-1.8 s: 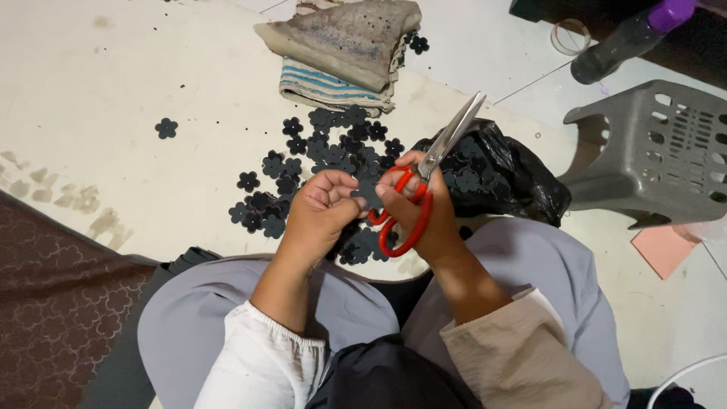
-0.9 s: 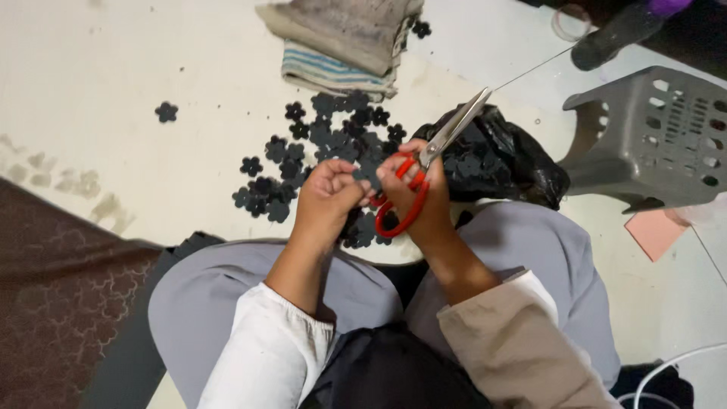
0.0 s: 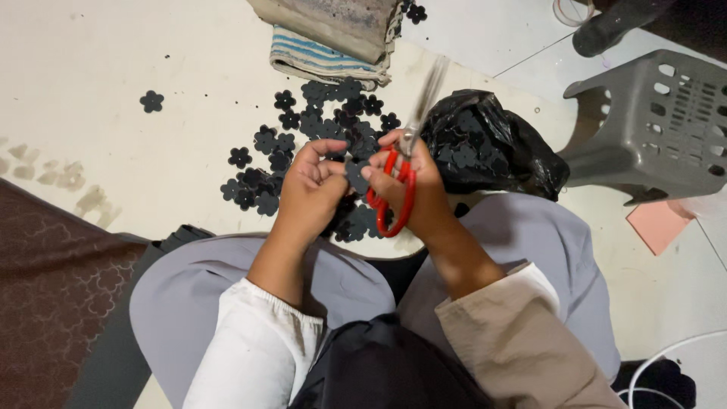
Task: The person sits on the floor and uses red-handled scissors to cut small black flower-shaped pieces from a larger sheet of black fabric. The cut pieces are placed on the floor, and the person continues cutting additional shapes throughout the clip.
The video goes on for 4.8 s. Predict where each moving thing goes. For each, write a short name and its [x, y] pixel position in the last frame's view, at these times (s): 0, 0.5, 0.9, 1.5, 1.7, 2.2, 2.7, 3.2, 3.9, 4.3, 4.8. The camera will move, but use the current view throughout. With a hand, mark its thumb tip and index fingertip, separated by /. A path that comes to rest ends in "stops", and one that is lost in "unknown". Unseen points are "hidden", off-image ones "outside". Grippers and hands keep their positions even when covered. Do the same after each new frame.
black fabric flower: [357, 175] [360, 164] [357, 170] [359, 172] [361, 165] [359, 168] [367, 160] [363, 161] [361, 158] [352, 165] [348, 167]
left hand: [349, 179]/[348, 150] [352, 179]/[346, 148] [341, 173]/[337, 149] [344, 162]/[334, 135] [342, 165]/[334, 133] [355, 174]/[344, 143] [361, 174]/[354, 149] [358, 171]/[354, 158] [346, 173]/[352, 164] [346, 168]/[349, 163] [316, 158]/[345, 160]
right hand: [369, 177]/[384, 148] [373, 167]/[391, 143] [371, 170]/[390, 145] [373, 171]/[387, 143] [376, 165]/[391, 138] [376, 166]/[391, 141] [384, 164]/[396, 140] [387, 165]/[396, 140] [377, 169]/[391, 146] [371, 184]/[376, 151] [366, 174]/[385, 146]

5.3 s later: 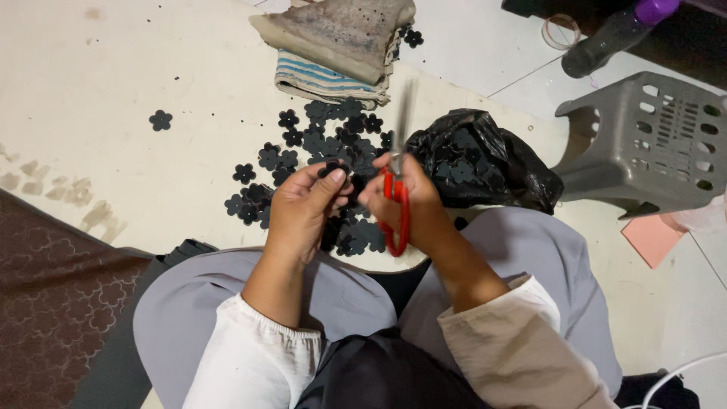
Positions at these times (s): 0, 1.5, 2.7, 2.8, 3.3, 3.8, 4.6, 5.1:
red-handled scissors: [396, 170] [370, 203] [371, 205] [371, 205] [371, 202] [374, 204] [374, 205] [407, 175]
left hand: [334, 175]/[338, 171] [331, 168]/[332, 177] [331, 168]/[327, 177] [331, 167]/[327, 177] [329, 168]/[327, 172] [332, 168]/[334, 169] [333, 166]/[335, 172] [352, 180]/[360, 172]
right hand: [367, 200]/[376, 168] [361, 215]/[352, 207] [360, 213]/[352, 212] [360, 215]/[353, 213] [361, 214]/[355, 213] [365, 217]/[355, 208] [362, 217]/[359, 210] [375, 192]/[385, 168]

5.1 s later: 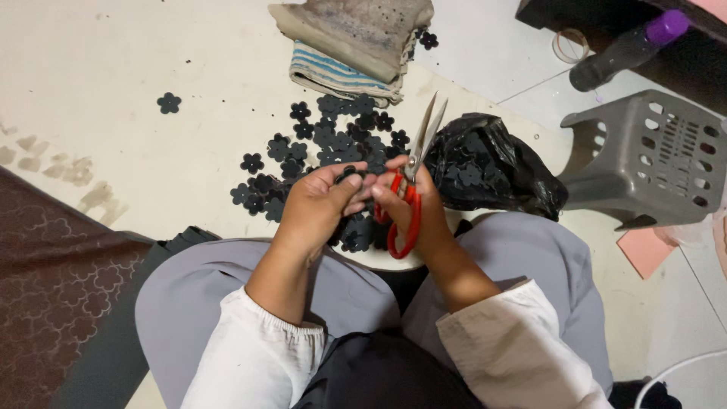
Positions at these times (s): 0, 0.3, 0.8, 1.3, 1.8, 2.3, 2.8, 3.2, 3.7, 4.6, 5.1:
red-handled scissors: [410, 176] [390, 179] [495, 135] [463, 144] [420, 156] [400, 159] [402, 160] [404, 160] [404, 161] [398, 162] [416, 154]
black fabric flower: [350, 175] [356, 199] hidden hidden hidden hidden hidden hidden hidden hidden hidden
black fabric flower: hidden hidden hidden [338, 155] [335, 139] [360, 165] [361, 179] [361, 176] [360, 183] [359, 188] [366, 172]
left hand: [356, 177]/[365, 169] [363, 205]/[352, 204] [315, 168]/[319, 168] [343, 166]/[341, 138] [338, 151]/[337, 136] [348, 180]/[349, 168] [365, 193]/[354, 171] [353, 168]/[355, 174] [339, 161]/[353, 175] [347, 175]/[355, 159] [356, 195]/[359, 191]
right hand: [377, 190]/[388, 168] [367, 203]/[374, 178] [473, 146]/[499, 123] [435, 152]/[453, 134] [399, 171]/[408, 146] [371, 174]/[380, 151] [378, 175]/[385, 153] [373, 177]/[382, 154] [375, 180]/[384, 155] [369, 184]/[380, 159] [382, 170]/[395, 148]

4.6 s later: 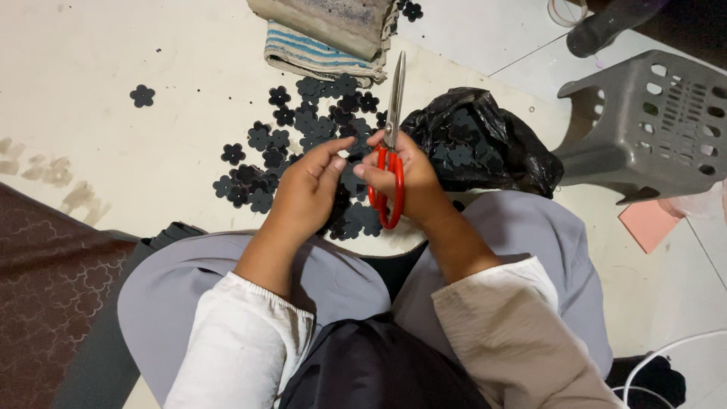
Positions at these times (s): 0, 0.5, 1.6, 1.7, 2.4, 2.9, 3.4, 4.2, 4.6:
red-handled scissors: [390, 145] [408, 136] [393, 143] [399, 144] [393, 147] [390, 149] [394, 150] stops
black fabric flower: [351, 174] [357, 157] [351, 168] [351, 167] [348, 169] [347, 174] [347, 173] [351, 171] [346, 167]
left hand: [338, 161]/[346, 145] [348, 181]/[351, 177] [344, 171]/[347, 173] [343, 170]/[345, 174] [341, 169]/[339, 168] [335, 175]/[334, 151] [339, 171]/[333, 150] [336, 167]/[331, 153] [331, 161]/[323, 146]
right hand: [361, 169]/[372, 143] [373, 155]/[386, 130] [366, 166]/[375, 142] [369, 164]/[377, 139] [358, 172]/[372, 145] [358, 179]/[369, 148] [360, 171]/[372, 147] [368, 169]/[374, 144] [368, 169]/[376, 145]

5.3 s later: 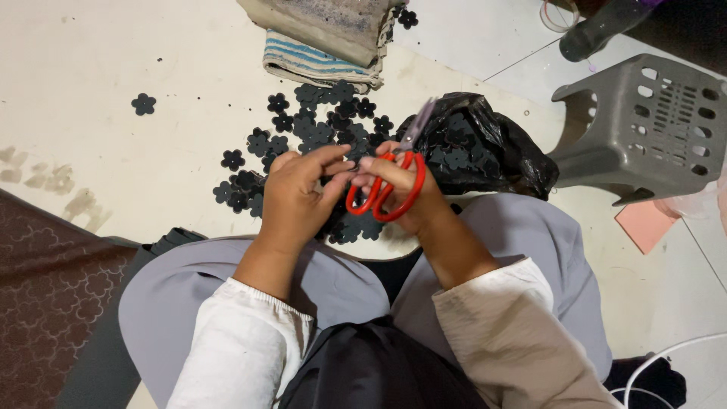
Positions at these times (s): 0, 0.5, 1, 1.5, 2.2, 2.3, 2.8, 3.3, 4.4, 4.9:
red-handled scissors: [399, 157] [406, 152] [403, 154] [406, 153] [401, 149] [405, 149] [392, 152] [504, 117] [536, 122] [434, 136]
black fabric flower: [357, 157] [348, 165] [350, 170] [351, 173] [352, 171] [352, 171] [344, 172] hidden hidden hidden
black plastic bag: [480, 144] [480, 144] [480, 144] [480, 144] [480, 144] [480, 144] [480, 144] [480, 144] [456, 144] [471, 143]
left hand: [347, 173]/[343, 150] [356, 180]/[339, 155] [340, 157]/[343, 169] [331, 162]/[344, 168] [356, 177]/[352, 174] [356, 181]/[351, 171] [330, 164]/[337, 169] [297, 156]/[299, 144] [338, 182]/[332, 166] [329, 162]/[327, 144]
right hand: [370, 155]/[374, 155] [372, 167]/[386, 143] [367, 175]/[382, 150] [368, 174]/[385, 147] [369, 171]/[383, 146] [370, 167]/[386, 142] [354, 176]/[374, 148] [473, 128]/[490, 111] [505, 120]/[537, 97] [398, 152]/[418, 125]

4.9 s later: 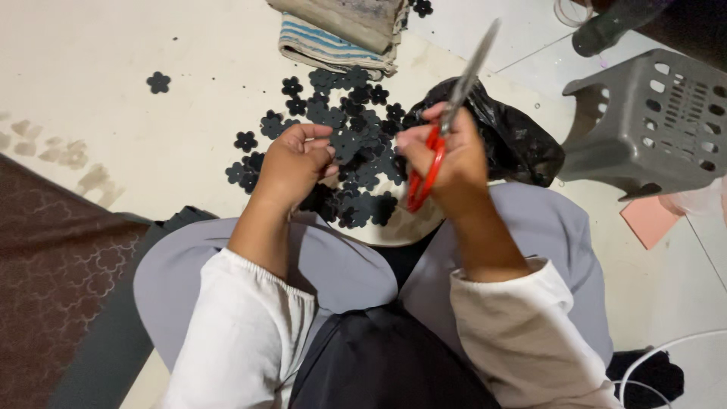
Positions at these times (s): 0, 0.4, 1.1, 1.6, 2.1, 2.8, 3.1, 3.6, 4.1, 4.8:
red-handled scissors: [443, 127] [407, 141] [387, 151] [398, 141] [406, 137] [392, 145] [378, 151] [479, 109] [444, 120] [400, 143]
black fabric flower: [344, 144] [355, 152] [350, 168] [348, 168] [356, 155] [342, 155] [345, 166] hidden hidden hidden
black fabric flower: hidden hidden hidden hidden hidden hidden hidden hidden [341, 162] [356, 158]
left hand: [337, 151]/[335, 134] [335, 156]/[334, 144] [337, 151]/[343, 159] [338, 155]/[346, 168] [343, 162]/[337, 154] [341, 158]/[334, 154] [333, 157]/[336, 160] [328, 158]/[324, 156] [347, 165]/[340, 153] [345, 153]/[346, 147]
right hand: [407, 142]/[427, 116] [377, 158]/[394, 136] [359, 171]/[373, 147] [363, 160]/[380, 134] [372, 148]/[391, 129] [359, 163]/[374, 140] [349, 179]/[361, 149] [447, 127]/[486, 111] [415, 132]/[438, 114] [371, 160]/[383, 137]

